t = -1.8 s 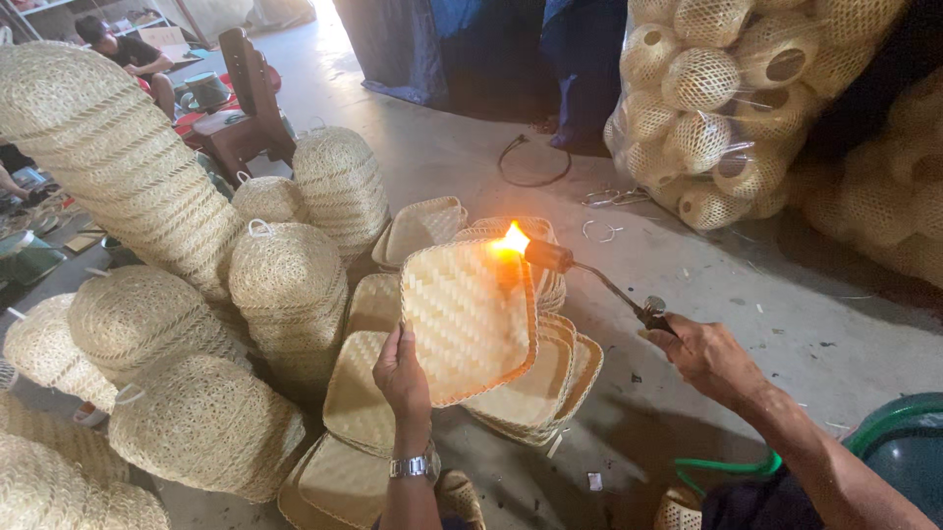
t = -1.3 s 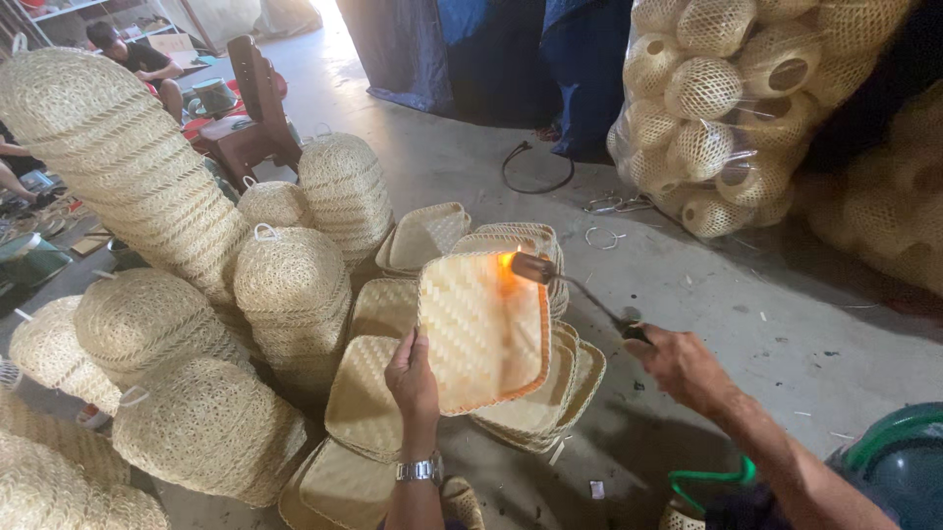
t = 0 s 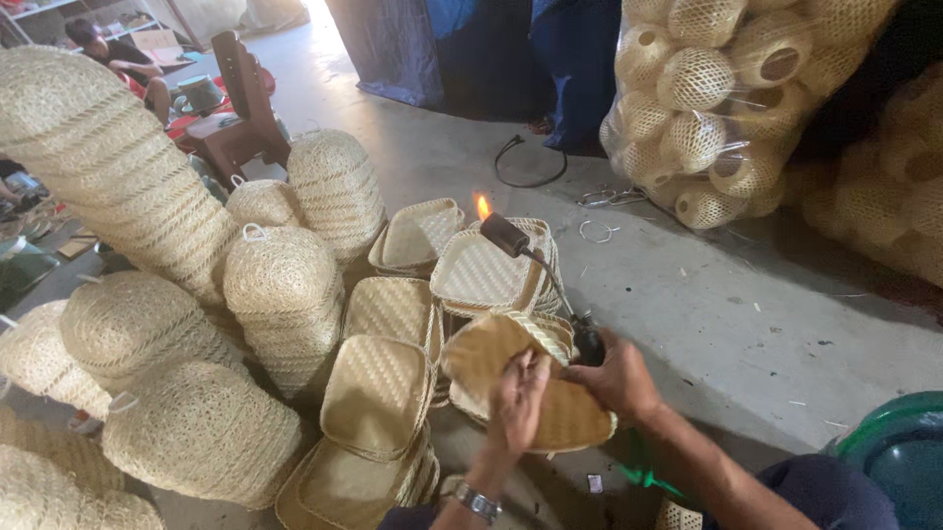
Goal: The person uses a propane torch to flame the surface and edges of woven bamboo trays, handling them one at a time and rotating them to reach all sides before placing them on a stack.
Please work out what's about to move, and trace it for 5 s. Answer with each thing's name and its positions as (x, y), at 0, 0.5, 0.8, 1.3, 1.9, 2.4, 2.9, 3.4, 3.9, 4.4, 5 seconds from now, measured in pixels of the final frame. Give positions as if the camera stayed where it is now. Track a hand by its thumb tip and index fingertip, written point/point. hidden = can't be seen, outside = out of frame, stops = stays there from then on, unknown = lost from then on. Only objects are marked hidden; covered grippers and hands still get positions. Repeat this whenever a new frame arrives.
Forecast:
propane torch with green hose: (551, 277) (572, 300) (545, 338) (576, 322) (534, 336) (529, 376) (567, 352) (593, 332) (590, 259) (606, 322) (590, 272)
woven bamboo tray: (528, 383) (500, 349) (474, 338) (477, 329) (465, 323) (400, 297) (393, 299) (413, 302) (432, 319) (425, 311) (438, 318)
left hand: (536, 359)/(541, 355) (448, 349)/(456, 338) (426, 344)/(435, 332) (414, 342)/(428, 330) (407, 346)/(412, 337) (357, 353)/(362, 332) (337, 357)/(349, 333) (347, 357)/(352, 332) (356, 358)/(360, 335) (346, 355)/(355, 331) (371, 354)/(395, 344)
right hand: (565, 374)/(580, 352) (605, 368)/(609, 400) (604, 392)/(615, 427) (626, 370)/(630, 398) (590, 396)/(605, 427) (600, 429)/(607, 445) (623, 399)/(639, 420) (654, 371)/(674, 400) (646, 293)/(682, 328) (667, 358)/(693, 394) (650, 317)/(669, 346)

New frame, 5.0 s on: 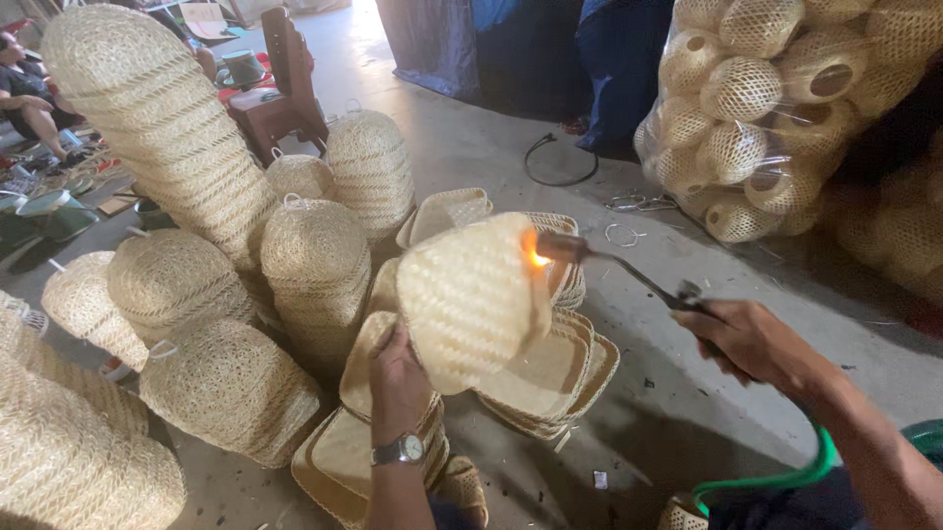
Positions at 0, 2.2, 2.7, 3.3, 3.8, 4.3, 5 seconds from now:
propane torch with green hose: (628, 268) hidden hidden (659, 265) (678, 273) (675, 281) (676, 290)
woven bamboo tray: (471, 300) outside outside hidden hidden hidden hidden
woven bamboo tray: (542, 370) (542, 370) (542, 370) (542, 370) (542, 367) (533, 389) (462, 271)
left hand: (404, 329)/(427, 323) outside outside outside/(390, 525) (545, 403)/(547, 414) (549, 436)/(547, 433) (488, 358)/(480, 357)

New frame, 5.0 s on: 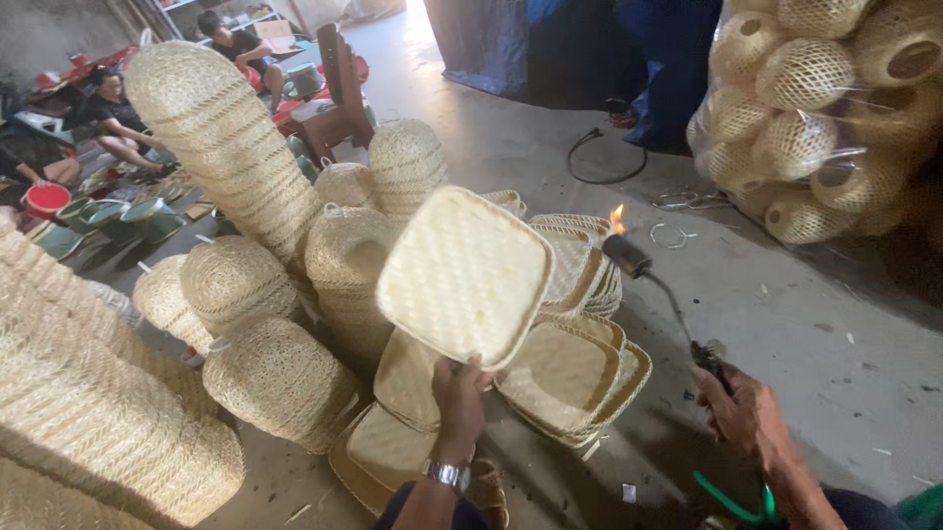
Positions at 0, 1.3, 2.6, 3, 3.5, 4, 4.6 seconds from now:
propane torch with green hose: (672, 300) (630, 327) (646, 271) (574, 278) (597, 348) (582, 272) (673, 245)
woven bamboo tray: (464, 277) (455, 274) (513, 304) (525, 307) (496, 298) (517, 304) (553, 302)
left hand: (478, 362)/(473, 360) (454, 347)/(457, 341) (454, 347)/(452, 333) (463, 348)/(461, 334) (443, 346)/(441, 332) (455, 346)/(454, 331) (495, 375)/(504, 364)
right hand: (699, 378)/(703, 398) (668, 379)/(678, 381) (685, 317)/(688, 326) (618, 318)/(618, 312) (652, 385)/(657, 388) (624, 320)/(627, 316) (647, 326)/(662, 331)

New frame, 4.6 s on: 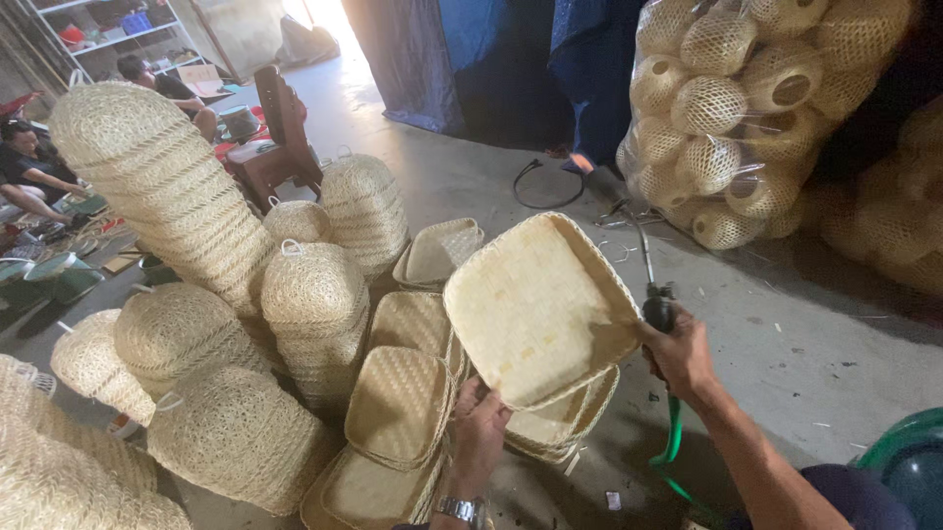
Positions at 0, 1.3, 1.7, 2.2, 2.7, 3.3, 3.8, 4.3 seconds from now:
propane torch with green hose: (644, 247) (567, 391) (583, 365) (600, 328) (553, 284) (580, 316) (598, 275) (577, 310)
woven bamboo tray: (541, 309) (425, 311) (425, 312) (439, 321) (465, 330) (476, 352) (529, 399) (531, 403)
left hand: (494, 385)/(500, 374) (384, 370)/(388, 366) (400, 381)/(366, 361) (376, 373)/(385, 364) (395, 365)/(401, 356) (400, 362)/(406, 354) (437, 361)/(448, 351) (506, 372)/(505, 373)
right hand: (630, 323)/(642, 326) (632, 434)/(621, 423) (631, 406)/(626, 405) (641, 374)/(649, 377) (596, 326)/(603, 320) (625, 371)/(634, 374) (604, 361)/(615, 343) (580, 411)/(596, 393)

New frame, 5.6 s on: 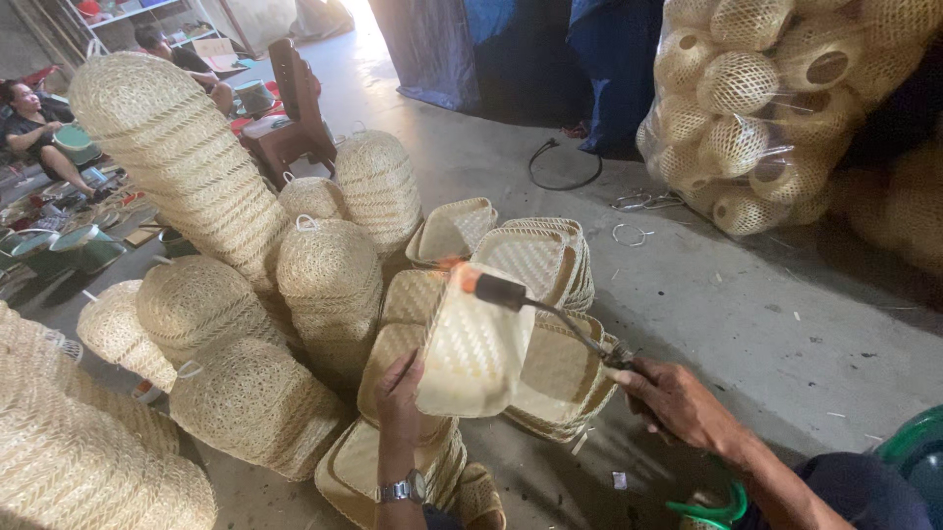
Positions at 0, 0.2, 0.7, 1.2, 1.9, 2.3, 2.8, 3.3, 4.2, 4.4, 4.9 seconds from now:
propane torch with green hose: (566, 319) (608, 324) (604, 300) (640, 308) (582, 307) (598, 301) (550, 334) (560, 359) (618, 325) (614, 273) (620, 336)
woven bamboo tray: (474, 342) (470, 335) (469, 348) (468, 344) (478, 327) (465, 320) (468, 321) (413, 311) (434, 320) (445, 326) (447, 322)
left hand: (417, 361)/(423, 348) (408, 363)/(411, 350) (405, 365)/(409, 349) (387, 368)/(393, 353) (404, 355)/(412, 346) (390, 355)/(404, 344) (413, 352)/(429, 336) (372, 359)/(378, 348) (358, 366)/(367, 350) (364, 366)/(372, 351) (368, 362)/(376, 347)
right hand: (624, 375)/(640, 407) (652, 369)/(664, 407) (662, 337)/(685, 376) (698, 339)/(725, 382) (640, 348)/(645, 374) (649, 341)/(645, 350) (609, 381)/(606, 388) (620, 400)/(609, 395) (674, 353)/(691, 382) (668, 309)/(695, 341) (678, 377)/(686, 398)

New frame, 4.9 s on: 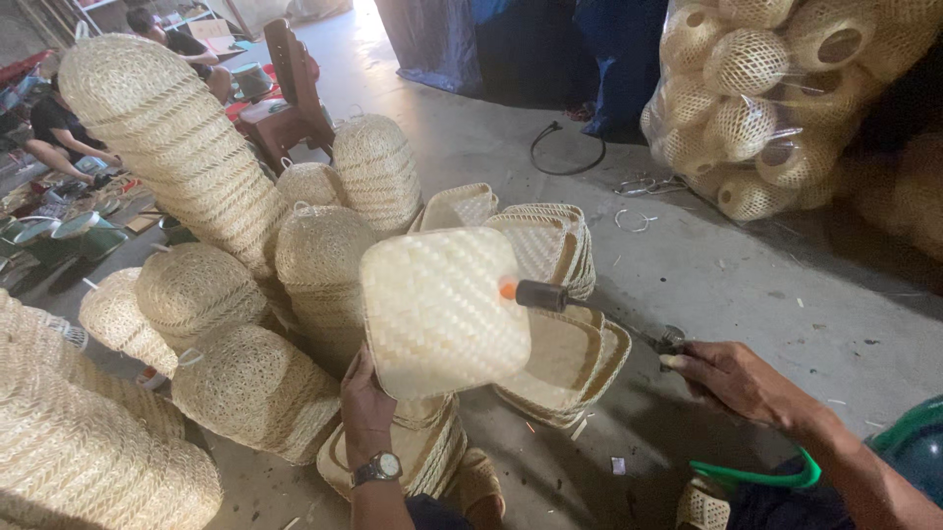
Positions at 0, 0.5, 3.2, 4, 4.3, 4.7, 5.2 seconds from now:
propane torch with green hose: (619, 322) (579, 355) hidden (704, 247) (708, 266) (688, 277) (680, 281)
woven bamboo tray: (445, 311) (468, 311) hidden hidden hidden hidden hidden
woven bamboo tray: (557, 359) (557, 359) (557, 359) (693, 289) (685, 276) (701, 307) (523, 288)
left hand: (365, 352)/(374, 336) (397, 343)/(403, 328) outside (652, 306)/(632, 284) (718, 283)/(700, 265) (703, 290)/(686, 277) (550, 330)/(538, 329)
right hand: (678, 364)/(685, 384) (639, 381)/(640, 395) unknown

